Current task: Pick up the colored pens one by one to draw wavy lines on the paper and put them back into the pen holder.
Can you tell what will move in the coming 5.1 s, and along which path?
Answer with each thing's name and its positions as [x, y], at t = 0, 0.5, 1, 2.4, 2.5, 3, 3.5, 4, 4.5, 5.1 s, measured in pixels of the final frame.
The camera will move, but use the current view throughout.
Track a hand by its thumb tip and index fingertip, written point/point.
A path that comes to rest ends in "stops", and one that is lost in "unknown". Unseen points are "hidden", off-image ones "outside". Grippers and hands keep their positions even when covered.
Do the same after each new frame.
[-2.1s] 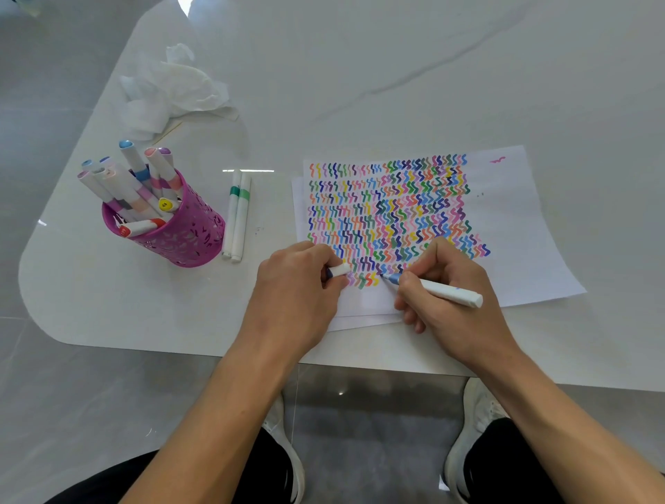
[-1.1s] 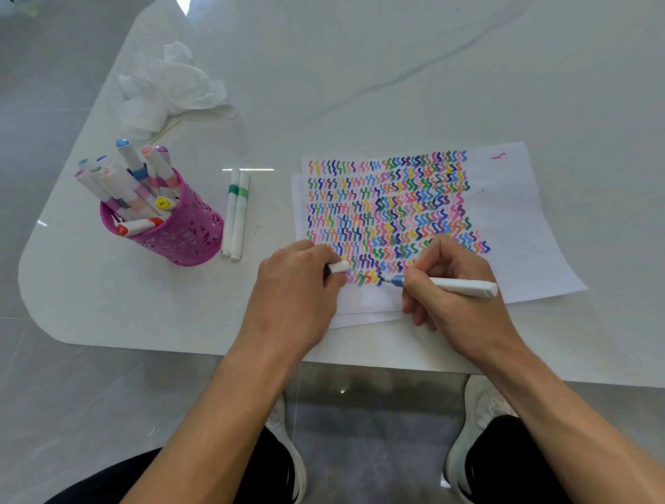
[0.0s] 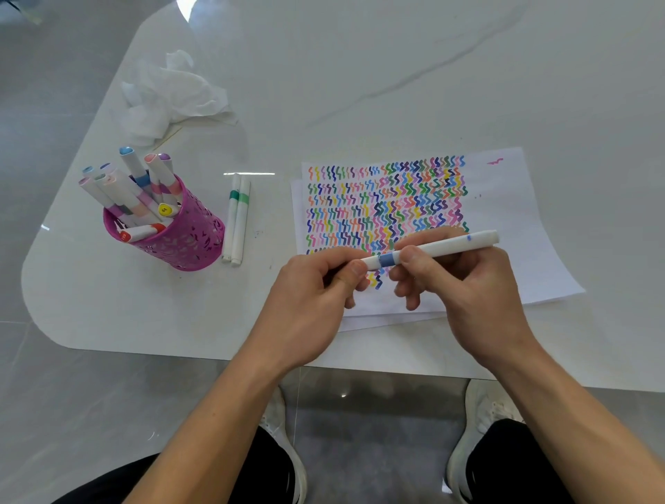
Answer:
white marker with blue band: [424, 250] [423, 250] [374, 220] hidden hidden hidden [172, 204] stops
white marker with light green band: [241, 220] [241, 220] [241, 220] [241, 220] [241, 220] [241, 217] [241, 213] [258, 233] [317, 235] [395, 262]
left hand: [362, 260]/[379, 262] [364, 265]/[383, 266] [340, 231]/[342, 214] [167, 199]/[167, 166] [176, 205]/[170, 175] [236, 215]/[240, 182] [255, 245]/[248, 214] [264, 249]/[253, 215] [320, 235]/[312, 217] [375, 265]/[364, 230]
right hand: [405, 247]/[395, 250] [407, 248]/[395, 252] [406, 240]/[401, 241] [410, 243]/[413, 254] [411, 243]/[413, 255] [410, 243]/[410, 254] [408, 245]/[408, 254] [404, 247]/[405, 257] [395, 251]/[397, 255] [382, 261]/[379, 257]

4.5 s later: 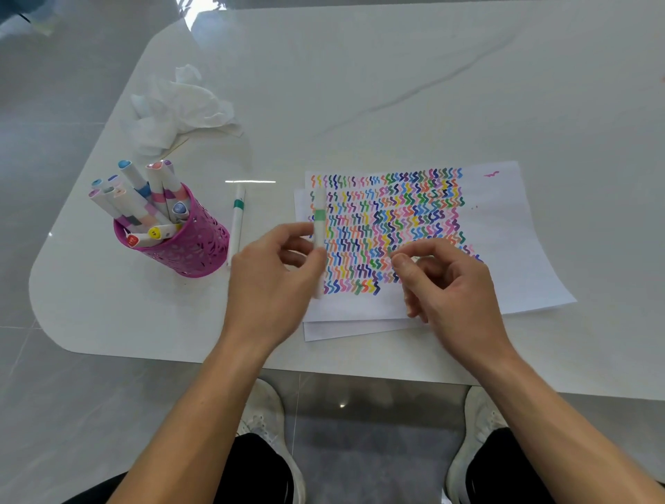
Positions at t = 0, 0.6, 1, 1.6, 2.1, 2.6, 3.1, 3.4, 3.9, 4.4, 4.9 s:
white marker with light green band: [319, 243] [395, 271] [396, 289] [406, 300] [433, 277] [433, 282] [443, 291] [436, 298] [431, 300] [429, 306] [450, 253]
left hand: [322, 244]/[315, 226] [376, 273]/[365, 239] [374, 286]/[378, 271] [366, 291]/[376, 285] [359, 265]/[356, 263] [355, 273]/[347, 267] [364, 288]/[353, 281] [362, 288]/[353, 285] [360, 285]/[352, 283] [360, 288]/[350, 285] [353, 275]/[353, 266]
right hand: [395, 260]/[397, 264] [383, 269]/[379, 265] [383, 294]/[381, 281] [380, 295]/[419, 312] [411, 262]/[413, 276] [438, 270]/[398, 261] [411, 269]/[404, 273] [404, 285]/[424, 290] [396, 287]/[418, 292] [395, 296]/[418, 299] [418, 255]/[416, 245]

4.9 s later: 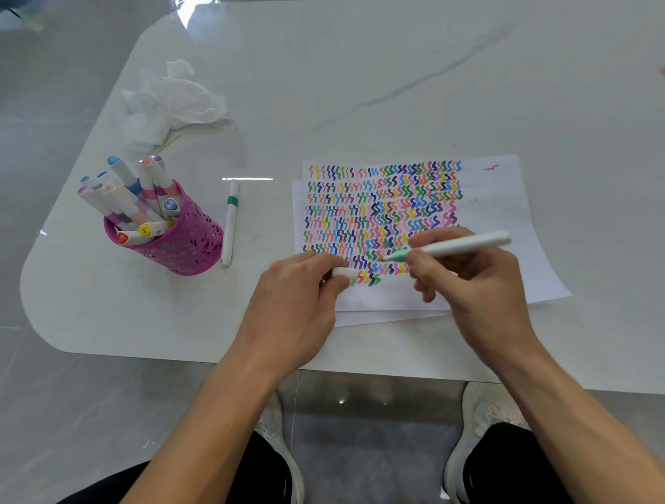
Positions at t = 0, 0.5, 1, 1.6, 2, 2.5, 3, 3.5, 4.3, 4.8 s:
white marker with light green band: [445, 248] [428, 249] [417, 259] [400, 251] [347, 244] [358, 255] [317, 229] [124, 189] [148, 200] [169, 207]
left hand: [348, 271]/[348, 263] [357, 268]/[374, 272] [360, 272]/[373, 281] [355, 260]/[359, 250] [309, 240]/[313, 235] [319, 243]/[330, 243] [289, 215]/[291, 215] [91, 169]/[93, 175] [148, 189]/[120, 148] [170, 197]/[156, 194]
right hand: [413, 250]/[411, 241] [422, 248]/[411, 245] [405, 257]/[394, 258] [393, 255]/[378, 257] [396, 250]/[384, 237] [400, 258]/[389, 254] [384, 252]/[377, 242] [408, 236]/[398, 232] [407, 239]/[398, 234] [406, 242]/[396, 235]

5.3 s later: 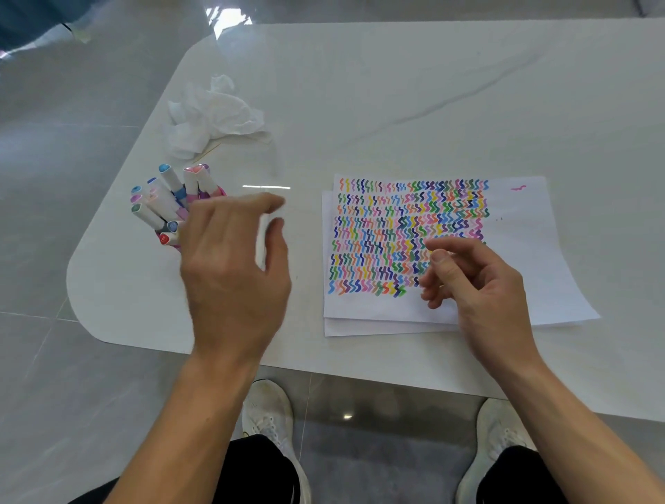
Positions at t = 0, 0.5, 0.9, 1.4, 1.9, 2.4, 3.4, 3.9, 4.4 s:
white marker with dark green band: [265, 227] [265, 226] [278, 254] [318, 251] [402, 280] [442, 278] [425, 292] [427, 289] [420, 292]
paper sheet with colorful wavy lines: [450, 246] [450, 246] [450, 246] [450, 246] [450, 246] [458, 248] [441, 252] [437, 250] [434, 249]
left hand: [269, 219]/[267, 201] [284, 265]/[278, 233] [278, 258]/[265, 247] [314, 251]/[308, 253] [410, 280]/[406, 280] [398, 301]/[390, 266] [381, 290]/[333, 241] [380, 302]/[328, 250] [363, 291]/[322, 255]
right hand: [437, 256]/[427, 248] [440, 256]/[431, 249] [439, 260]/[430, 251] [429, 261]/[421, 256] [411, 269]/[400, 257] [431, 260]/[441, 262] [412, 283]/[417, 283] [414, 280]/[418, 278] [401, 287]/[407, 281]

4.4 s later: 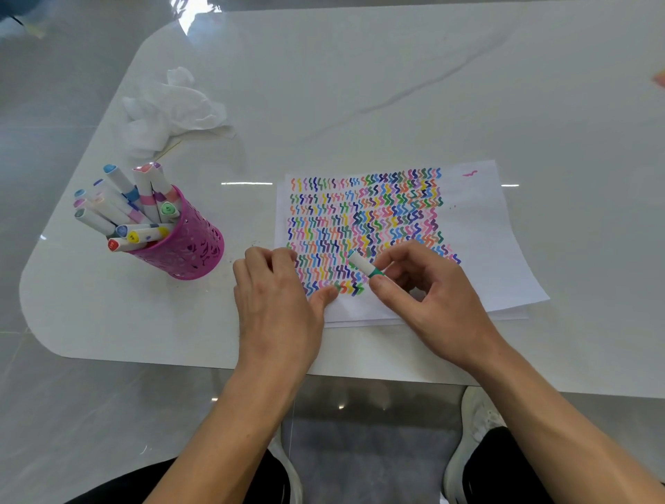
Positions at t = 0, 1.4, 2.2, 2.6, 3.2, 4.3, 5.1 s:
white marker with dark green band: [391, 285] [431, 272] [425, 289] [415, 300] [413, 300] [434, 250] [408, 263]
left hand: [334, 286]/[290, 252] [342, 267]/[340, 258] [344, 287]/[335, 274] [343, 289]/[334, 281] [342, 288]/[333, 283] [349, 269]/[352, 263] [357, 278]/[368, 267]
right hand: [371, 281]/[376, 274] [410, 258]/[405, 257] [395, 272]/[383, 278] [383, 290]/[404, 293] [382, 292]/[402, 294] [424, 240]/[404, 245] [397, 250]/[384, 262]

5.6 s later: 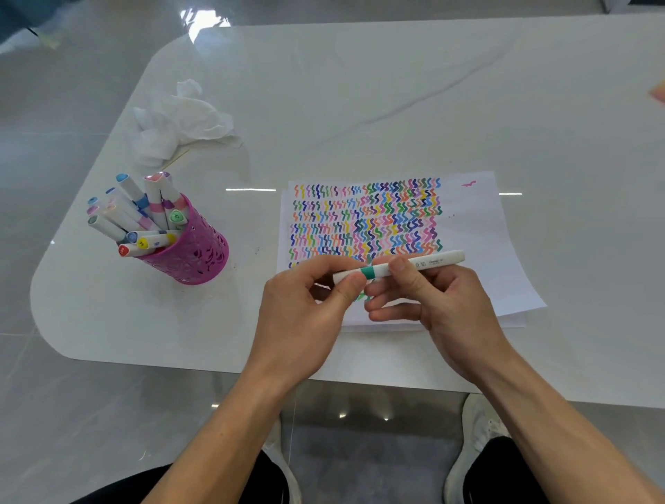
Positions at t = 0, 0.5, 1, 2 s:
white marker with dark green band: [400, 267] [242, 214] [83, 206] [160, 220]
left hand: [359, 275]/[366, 268] [226, 212]/[229, 194] [41, 207]/[28, 155] [160, 211]/[154, 188]
right hand: [396, 257]/[373, 265] [388, 275]/[382, 273] [386, 282]/[380, 283] [386, 283]/[379, 283]

